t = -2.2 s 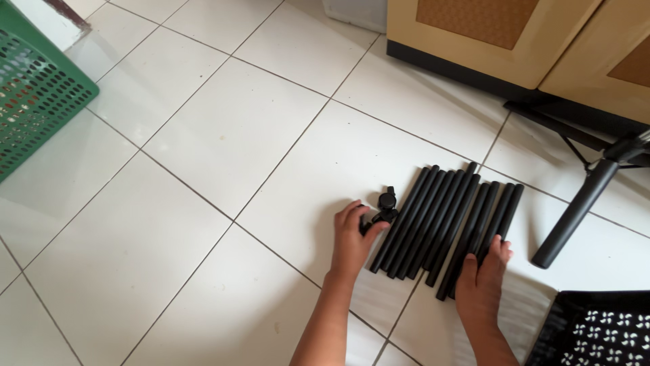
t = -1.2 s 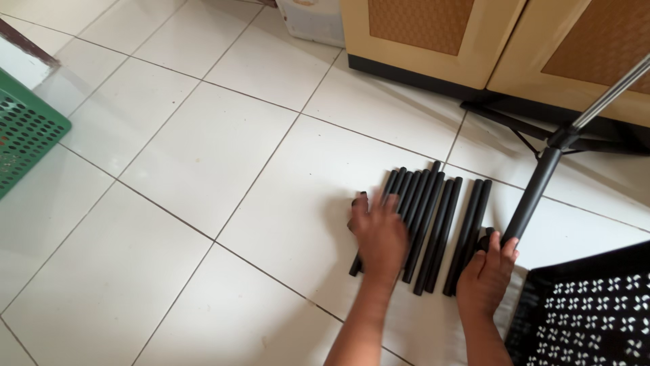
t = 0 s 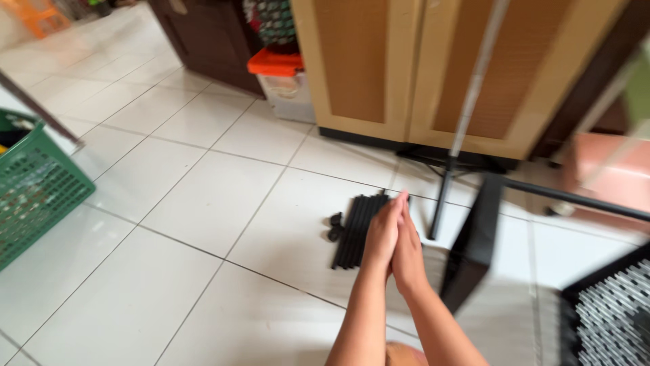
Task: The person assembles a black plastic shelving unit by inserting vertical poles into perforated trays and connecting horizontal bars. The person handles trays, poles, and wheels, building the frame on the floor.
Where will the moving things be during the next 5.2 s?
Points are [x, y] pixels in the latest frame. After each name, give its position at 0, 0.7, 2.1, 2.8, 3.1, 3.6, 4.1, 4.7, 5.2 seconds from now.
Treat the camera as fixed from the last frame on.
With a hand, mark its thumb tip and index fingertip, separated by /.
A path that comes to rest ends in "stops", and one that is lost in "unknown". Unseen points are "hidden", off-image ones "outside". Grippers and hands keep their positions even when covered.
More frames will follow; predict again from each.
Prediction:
black perforated plastic tray: [471, 244] [446, 240] [444, 281] [444, 281] [444, 281] [444, 281] [450, 303] [453, 304] [457, 307]
black perforated plastic tray: [614, 315] [621, 327] [641, 356] [648, 360] outside outside [647, 365] [639, 356] outside
black plastic pole: [577, 199] [577, 199] [531, 218] [532, 225] [537, 228] [556, 233] stops
left hand: [396, 205]/[405, 198] [465, 237]/[450, 196] [609, 217]/[599, 221] [609, 220]/[588, 232] [616, 226]/[600, 232] [601, 225]/[586, 214] [466, 210]/[448, 201] [466, 215]/[455, 205] [466, 218]/[463, 203]
right hand: [401, 219]/[402, 201] [634, 278]/outside [625, 253]/[631, 220] [631, 261]/[638, 224] [631, 262]/[639, 225] [624, 262]/[633, 225] [633, 259]/[642, 223] [629, 263]/outside outside

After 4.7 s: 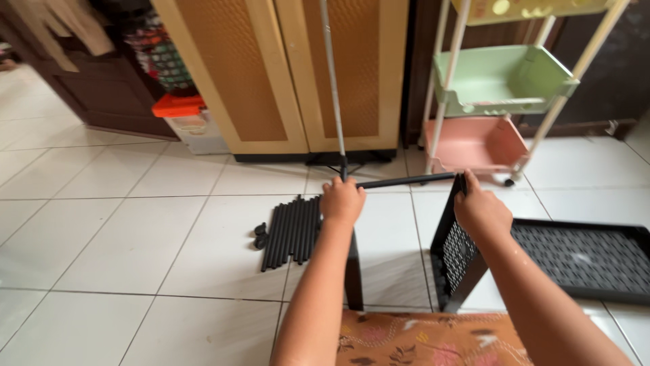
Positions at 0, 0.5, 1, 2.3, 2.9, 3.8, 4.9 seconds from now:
black perforated plastic tray: [457, 247] [550, 232] [607, 251] [578, 251] stops
black plastic pole: [409, 181] [409, 181] [409, 181] [410, 182] [427, 198] [435, 200] [441, 212]
left hand: [360, 191]/[352, 186] [359, 193]/[356, 182] [370, 196]/[367, 187] [351, 191]/[355, 183] [362, 188]/[370, 187] [365, 182]/[358, 182] [367, 183]/[359, 195]
right hand: [460, 195]/[470, 169] [630, 219]/outside [603, 284]/[604, 278] [375, 201]/[378, 181] [388, 197]/[389, 189] [374, 204]/[385, 189] [372, 207]/[401, 208]

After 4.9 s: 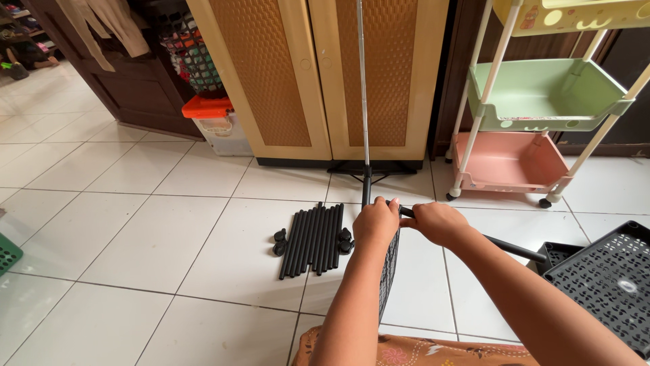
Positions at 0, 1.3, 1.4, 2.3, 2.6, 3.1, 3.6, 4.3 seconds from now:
black perforated plastic tray: [388, 268] [388, 268] [389, 268] [386, 269] [383, 269] [374, 270] [373, 274] [376, 266]
black plastic pole: [472, 236] [434, 221] [423, 237] [414, 245] [394, 214] [330, 207] [297, 238] [316, 237]
left hand: [394, 199]/[385, 211] [393, 190]/[384, 194] [390, 187]/[384, 195] [379, 191]/[368, 197] [364, 184]/[359, 193] [278, 204]/[287, 208] [296, 234]/[292, 235] [320, 268]/[318, 261]
right hand: [398, 224]/[428, 228] [412, 190]/[415, 192] [401, 194]/[401, 188] [387, 205]/[386, 198] [377, 215]/[382, 204] [365, 236]/[381, 196] [360, 230]/[363, 205] [365, 235]/[365, 209]

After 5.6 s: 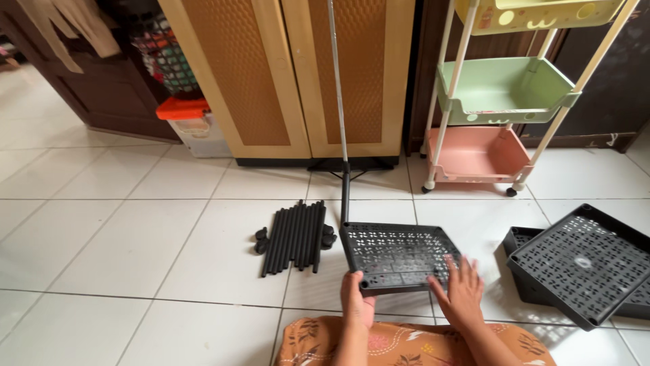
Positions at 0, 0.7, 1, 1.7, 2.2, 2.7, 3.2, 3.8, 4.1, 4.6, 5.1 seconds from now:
black perforated plastic tray: [400, 256] [416, 248] [417, 246] [418, 264] [418, 266] [417, 272] [412, 264] [398, 252] [400, 250] [393, 251] [389, 250]
left hand: [358, 272]/[357, 266] [349, 268]/[354, 268] [351, 270]/[353, 261] [354, 267]/[351, 266] [357, 269]/[343, 254] [351, 264]/[345, 253] [360, 243]/[354, 232] [427, 227]/[422, 207] [378, 209]/[376, 202] [373, 210]/[376, 205] [362, 221]/[360, 203]
right hand: [430, 282]/[451, 256] [490, 267]/[487, 260] [488, 266]/[485, 261] [487, 270]/[485, 268] [486, 272]/[495, 261] [491, 268]/[497, 258] [480, 269]/[491, 254] [427, 231]/[430, 205] [433, 225]/[430, 209] [399, 203]/[408, 212] [400, 201]/[406, 217]

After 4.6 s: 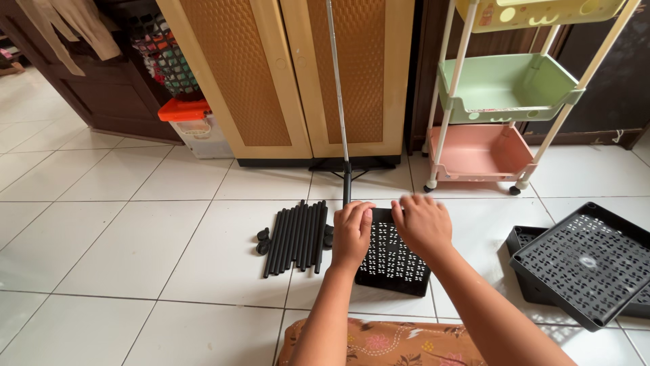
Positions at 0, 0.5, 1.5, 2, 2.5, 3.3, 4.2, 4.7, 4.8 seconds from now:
left hand: [371, 211]/[374, 206] [360, 221]/[357, 204] [352, 213]/[357, 210] [356, 211]/[367, 206] [378, 203]/[375, 215] stops

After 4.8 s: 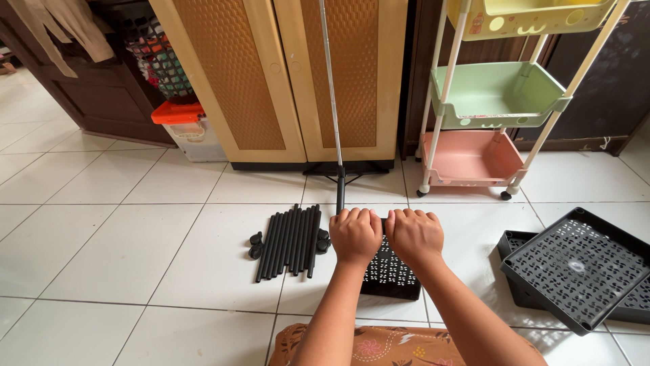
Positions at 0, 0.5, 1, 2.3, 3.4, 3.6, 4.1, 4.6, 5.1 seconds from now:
black perforated plastic tray: [388, 258] [388, 244] [396, 228] [399, 254] [395, 254] [385, 248] [387, 226] [414, 245] [402, 254]
left hand: [372, 211]/[369, 222] [324, 210]/[334, 227] [307, 233]/[317, 229] [367, 209]/[367, 213] [350, 211]/[352, 214] [330, 210]/[336, 212] [330, 208]/[320, 206] [374, 244]/[356, 233] [348, 258]/[345, 260]
right hand: [393, 212]/[399, 227] [456, 211]/[476, 205] [491, 193]/[471, 198] [410, 204]/[420, 213] [417, 235]/[427, 201] [424, 266]/[420, 233] [423, 250]/[426, 230] [408, 263]/[408, 244] [424, 279]/[415, 256]

